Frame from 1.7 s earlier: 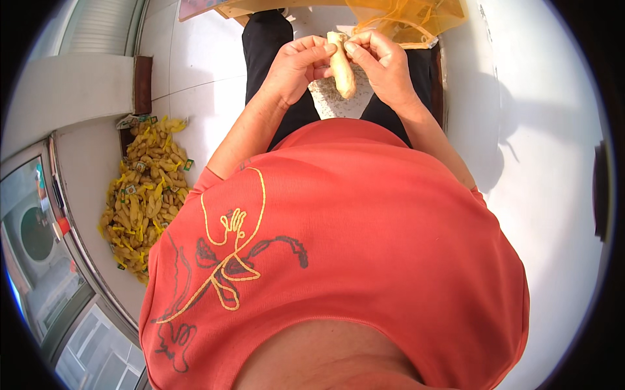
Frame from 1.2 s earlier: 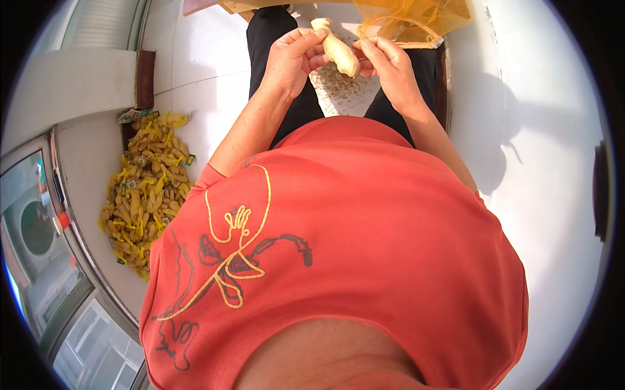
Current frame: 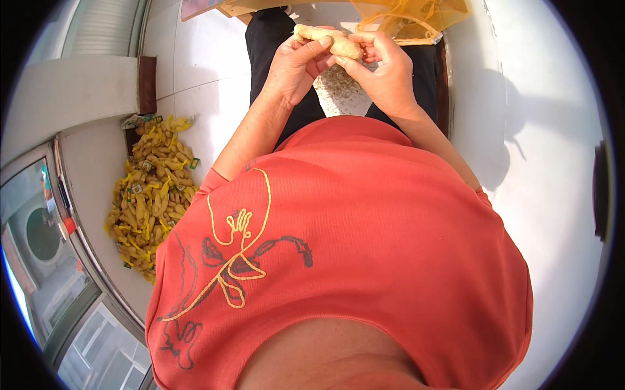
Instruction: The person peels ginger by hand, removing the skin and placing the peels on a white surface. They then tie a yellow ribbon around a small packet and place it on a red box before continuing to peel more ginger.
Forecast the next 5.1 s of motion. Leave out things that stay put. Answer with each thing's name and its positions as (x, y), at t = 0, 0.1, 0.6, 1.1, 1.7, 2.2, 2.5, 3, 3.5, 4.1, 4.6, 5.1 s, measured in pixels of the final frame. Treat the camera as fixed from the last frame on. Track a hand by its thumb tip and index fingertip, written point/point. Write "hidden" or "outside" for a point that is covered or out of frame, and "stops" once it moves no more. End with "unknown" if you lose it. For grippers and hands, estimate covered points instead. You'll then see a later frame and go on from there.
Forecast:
pale ginger root: (330, 40) (330, 40) (329, 45) (334, 49) (326, 49) (328, 52) (328, 56) (322, 48) (315, 41) (314, 39) (323, 45) (327, 46)
left hand: (323, 39)/(331, 30) (323, 39)/(331, 29) (325, 46)/(333, 33) (337, 56)/(339, 39) (316, 46)/(327, 34) (318, 51)/(330, 39) (318, 54)/(331, 42) (306, 44)/(319, 36) (304, 39)/(308, 34) (301, 34)/(311, 32) (308, 37)/(318, 39) (308, 38)/(321, 44)
right hand: (341, 60)/(355, 39) (342, 59)/(354, 39) (357, 53)/(353, 50) (354, 62)/(354, 61) (360, 48)/(355, 45) (348, 60)/(344, 58) (352, 61)/(343, 63) (354, 51)/(345, 56) (353, 55)/(348, 60) (354, 56)/(349, 59) (350, 48)/(345, 60) (344, 56)/(348, 47)

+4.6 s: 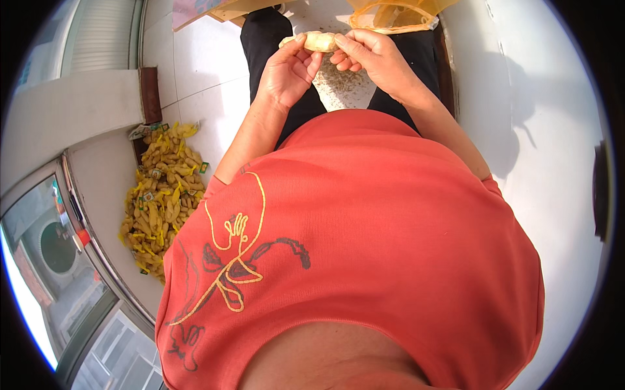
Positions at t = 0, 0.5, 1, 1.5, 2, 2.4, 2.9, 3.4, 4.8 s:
left hand: (298, 35)/(309, 35) (299, 36)/(312, 40) (300, 36)/(308, 40) (300, 36)/(310, 39) (301, 42)/(311, 32) (309, 41)/(316, 30) (309, 41)/(316, 29) (315, 43)/(318, 30) (315, 43)/(317, 33)
right hand: (340, 41)/(338, 53) (335, 50)/(339, 40) (342, 41)/(345, 45) (335, 50)/(340, 54) (336, 53)/(337, 44) (340, 52)/(343, 31) (349, 49)/(349, 33) (350, 48)/(347, 37) (364, 32)/(351, 31)

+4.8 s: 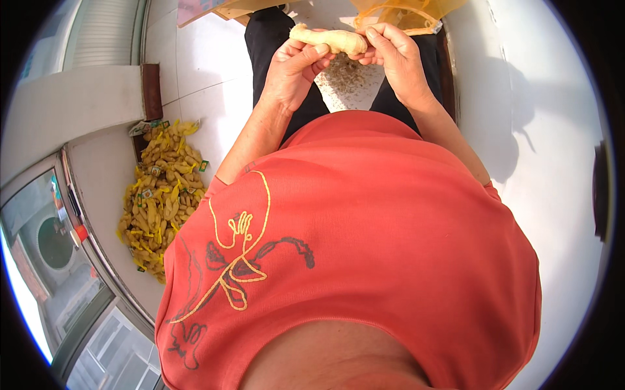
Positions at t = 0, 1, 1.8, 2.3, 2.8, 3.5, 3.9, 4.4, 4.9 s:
pale ginger root: (330, 39) (331, 37) (336, 39) (339, 39) (343, 36) stops
left hand: (321, 43)/(323, 33) (308, 34)/(323, 36) (311, 33)/(314, 31) (325, 41)/(322, 30) (313, 36)/(318, 28) (313, 41)/(320, 24) stops
right hand: (370, 34)/(357, 33) (352, 49)/(348, 34) (362, 42)/(350, 35) (364, 46)/(354, 33) (361, 48)/(363, 28) (363, 49)/(364, 30) stops

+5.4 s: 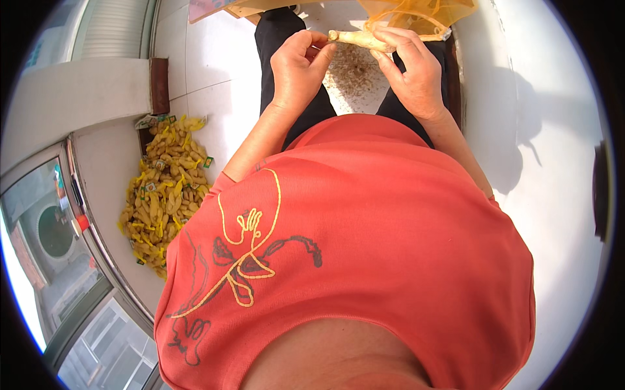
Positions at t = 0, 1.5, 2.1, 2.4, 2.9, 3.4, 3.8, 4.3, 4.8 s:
pale ginger root: (360, 38) (357, 48) (341, 56) (356, 62) (348, 53) (349, 52) (349, 44) stops
left hand: (331, 47)/(325, 44) (349, 53)/(348, 38) (358, 67)/(359, 51) (355, 67)/(355, 52) (333, 46)/(341, 43) (324, 41)/(336, 43) (318, 37)/(332, 38) (332, 48)/(338, 53) (339, 44)/(347, 47)
right hand: (379, 54)/(380, 35) (383, 41)/(381, 41) (348, 48)/(356, 44) (370, 40)/(370, 38) (361, 60)/(361, 52) (388, 39)/(373, 50) (374, 50)/(366, 45) (372, 54)/(374, 36) (370, 58)/(371, 39)

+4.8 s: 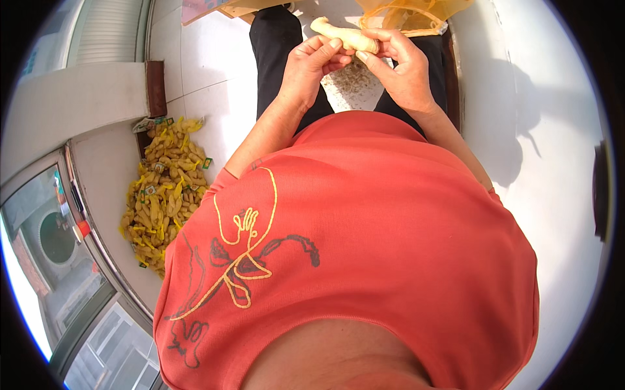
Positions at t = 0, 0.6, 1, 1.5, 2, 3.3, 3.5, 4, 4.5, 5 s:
pale ginger root: (346, 36) (338, 40) (340, 41) (341, 41) (334, 42) (346, 54) (344, 53) outside outside outside
left hand: (334, 40)/(342, 44) (317, 32)/(330, 37) (318, 33)/(330, 41) (317, 34)/(326, 41) (313, 36)/(321, 38) (336, 47)/(341, 46) (336, 46)/(339, 46) outside/(301, 3) outside outside
right hand: (365, 54)/(366, 35) (364, 56)/(360, 34) (360, 54)/(359, 32) (359, 54)/(360, 30) (369, 50)/(362, 36) (356, 64)/(350, 51) (352, 63)/(348, 55) outside outside outside

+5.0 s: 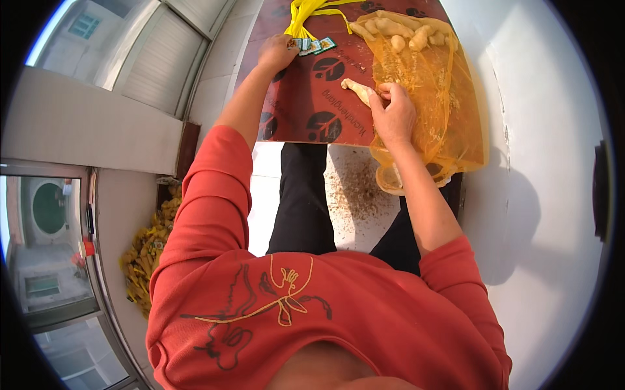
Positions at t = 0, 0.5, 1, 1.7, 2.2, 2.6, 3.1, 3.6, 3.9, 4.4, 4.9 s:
yellow mesh strip with green label: hidden hidden (295, 25) (295, 52) (309, 192) (302, 230) (321, 202) (327, 179) (327, 173) (295, 179) (303, 180)
left hand: (296, 48)/(291, 41) (294, 41)/(290, 42) (290, 41)/(285, 43) (260, 104)/(263, 100) (239, 196)/(247, 201) (216, 199)/(242, 199) (232, 148)/(232, 131) (243, 105)/(251, 101) (259, 82)/(260, 81) (277, 69)/(275, 65) (306, 179)/(318, 183)
right hand: (373, 93)/(384, 91) (375, 93)/(383, 91) (376, 94)/(382, 91) (373, 91)/(382, 90) (345, 111)/(350, 107) (292, 216)/(289, 223) (367, 237)/(366, 240) (374, 234)/(372, 238) (369, 228)/(364, 231) (341, 221)/(335, 229) (345, 221)/(338, 231)

